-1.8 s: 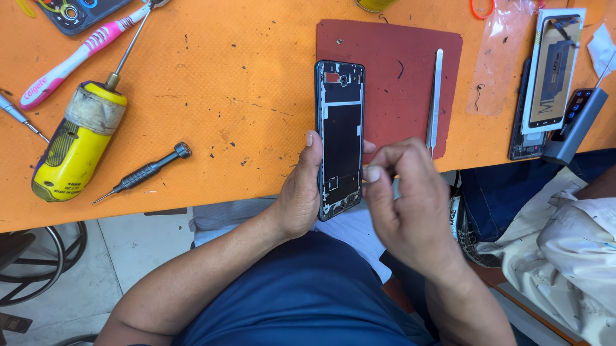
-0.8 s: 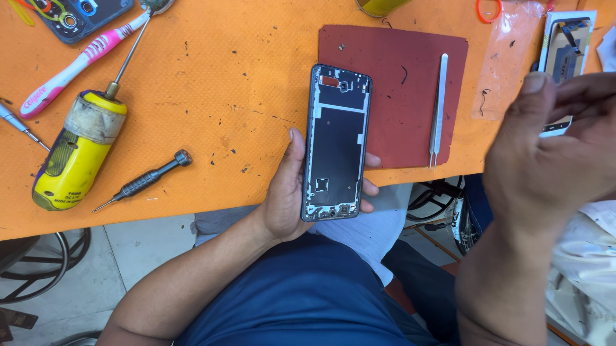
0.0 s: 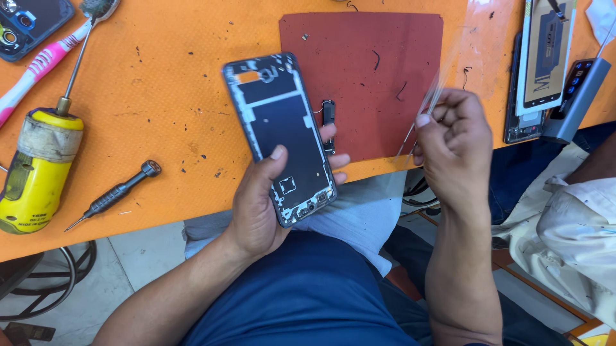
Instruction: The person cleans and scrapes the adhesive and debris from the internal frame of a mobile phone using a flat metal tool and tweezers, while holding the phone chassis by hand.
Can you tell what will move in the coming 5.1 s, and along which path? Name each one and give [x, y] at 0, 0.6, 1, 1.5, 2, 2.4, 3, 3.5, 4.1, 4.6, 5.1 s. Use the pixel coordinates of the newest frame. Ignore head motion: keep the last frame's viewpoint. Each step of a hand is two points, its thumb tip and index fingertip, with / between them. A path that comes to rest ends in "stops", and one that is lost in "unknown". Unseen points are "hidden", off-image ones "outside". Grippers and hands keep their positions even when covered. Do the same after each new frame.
black phone chassis frame: [281, 139] [243, 92] [244, 92] [247, 96] [252, 99] [256, 103] [220, 101] [253, 72] [243, 70] stops
metal tweezers: [429, 104] [417, 169] [375, 183] [363, 184] [359, 184] [353, 187] [341, 181] [374, 170] [372, 162] [366, 166] [367, 165]
left hand: [277, 143]/[315, 120] [280, 123]/[281, 119] [284, 122]/[286, 127] [289, 125]/[297, 131] [291, 129]/[301, 130] [293, 131]/[300, 127] [248, 116]/[239, 118] [284, 103]/[279, 92] [280, 100]/[274, 92] [276, 98]/[270, 87] [274, 96]/[269, 92]
right hand: [417, 112]/[425, 105] [380, 141]/[389, 138] [347, 160]/[351, 151] [340, 157]/[345, 155] [335, 156]/[345, 156] [334, 157]/[342, 156] [314, 149]/[318, 150] [341, 142]/[351, 146] [335, 136]/[350, 139] stops

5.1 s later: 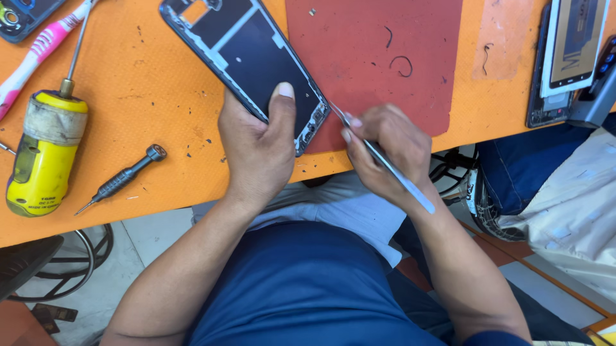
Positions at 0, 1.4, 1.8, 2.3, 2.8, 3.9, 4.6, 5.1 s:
black phone chassis frame: [247, 60] [253, 62] [255, 62] [252, 61] [256, 62] [255, 64] [261, 67] [267, 75]
metal tweezers: [382, 158] [365, 140] [358, 127] [313, 34] [370, 129] [365, 107] [428, 76] [418, 24]
left hand: [284, 84]/[278, 79] [287, 88]/[281, 76] [288, 86]/[283, 77] [289, 90]/[283, 74] [292, 88]/[283, 75] [294, 92]/[286, 81] [294, 93]/[291, 78] [296, 103]/[296, 95]
right hand: [344, 127]/[359, 130] [333, 112]/[350, 116] [327, 97]/[342, 99] [272, 3]/outside [342, 109]/[360, 115] [327, 86]/[350, 95] [401, 93]/[439, 109] [339, 135]/[347, 137]

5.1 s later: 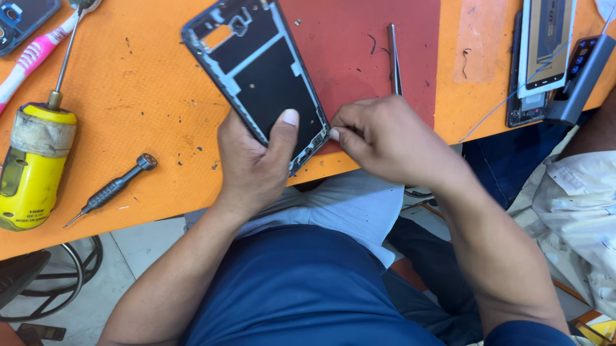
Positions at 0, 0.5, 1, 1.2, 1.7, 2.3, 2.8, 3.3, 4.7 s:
black phone chassis frame: [258, 85] [260, 84] [275, 88] [279, 88] [290, 88] [294, 91] [295, 92] [295, 94] [294, 103]
left hand: [287, 111]/[287, 104] [289, 107]/[287, 98] [298, 118]/[299, 98] [299, 121]/[302, 100] [307, 127]/[309, 98] [311, 127]/[311, 104] [310, 127]/[309, 101] [314, 129]/[313, 103] [310, 135]/[320, 115]
right hand: [329, 141]/[337, 143] [341, 121]/[343, 108] [318, 48]/[330, 78] [328, 76]/[329, 83] [330, 76]/[330, 76] [349, 50]/[352, 70] [334, 71]/[347, 81] [333, 62]/[332, 69] [346, 112]/[337, 103]

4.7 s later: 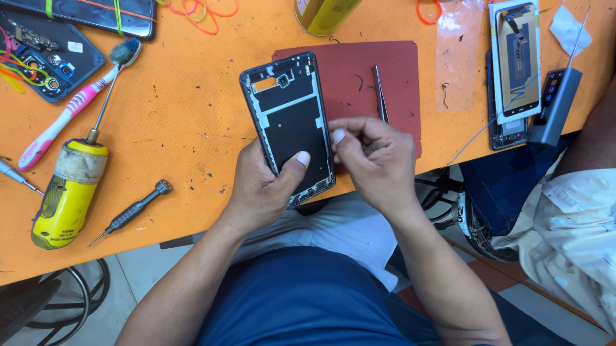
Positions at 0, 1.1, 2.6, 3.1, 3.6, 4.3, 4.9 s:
black phone chassis frame: [289, 130] [302, 127] [304, 132] [304, 158] [299, 172] [292, 164] [298, 185]
metal tweezers: [382, 110] [382, 110] [382, 110] [382, 110] [390, 112] [415, 70] [415, 70]
left hand: [304, 154]/[311, 138] [313, 160]/[314, 134] [315, 164]/[315, 147] [306, 187]/[328, 158] [242, 158]/[324, 157] [243, 147]/[318, 146] [229, 176]/[317, 162]
right hand: [333, 134]/[326, 128] [336, 87]/[336, 87] [333, 169]/[335, 166] [386, 228]/[375, 234] [391, 132]/[400, 126] [324, 256]/[356, 193] [273, 265]/[303, 159]

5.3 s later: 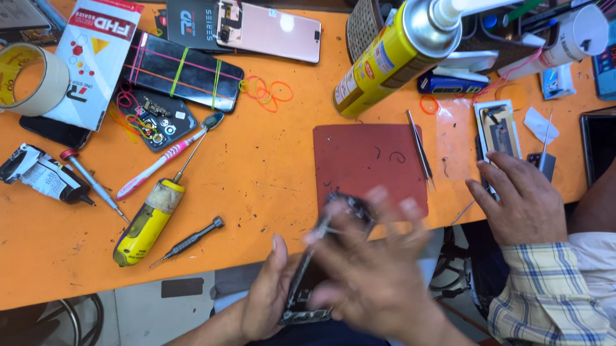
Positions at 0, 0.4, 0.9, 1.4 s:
black phone chassis frame: [325, 261] [334, 286] [333, 228] [319, 183]
left hand: [270, 238]/[334, 244] [279, 262]/[357, 286] [278, 200]/[349, 209] [261, 175]/[342, 184]
right hand: [300, 314]/[309, 236] [362, 237]/[356, 224] [311, 289]/[310, 225] [293, 309]/[297, 255]

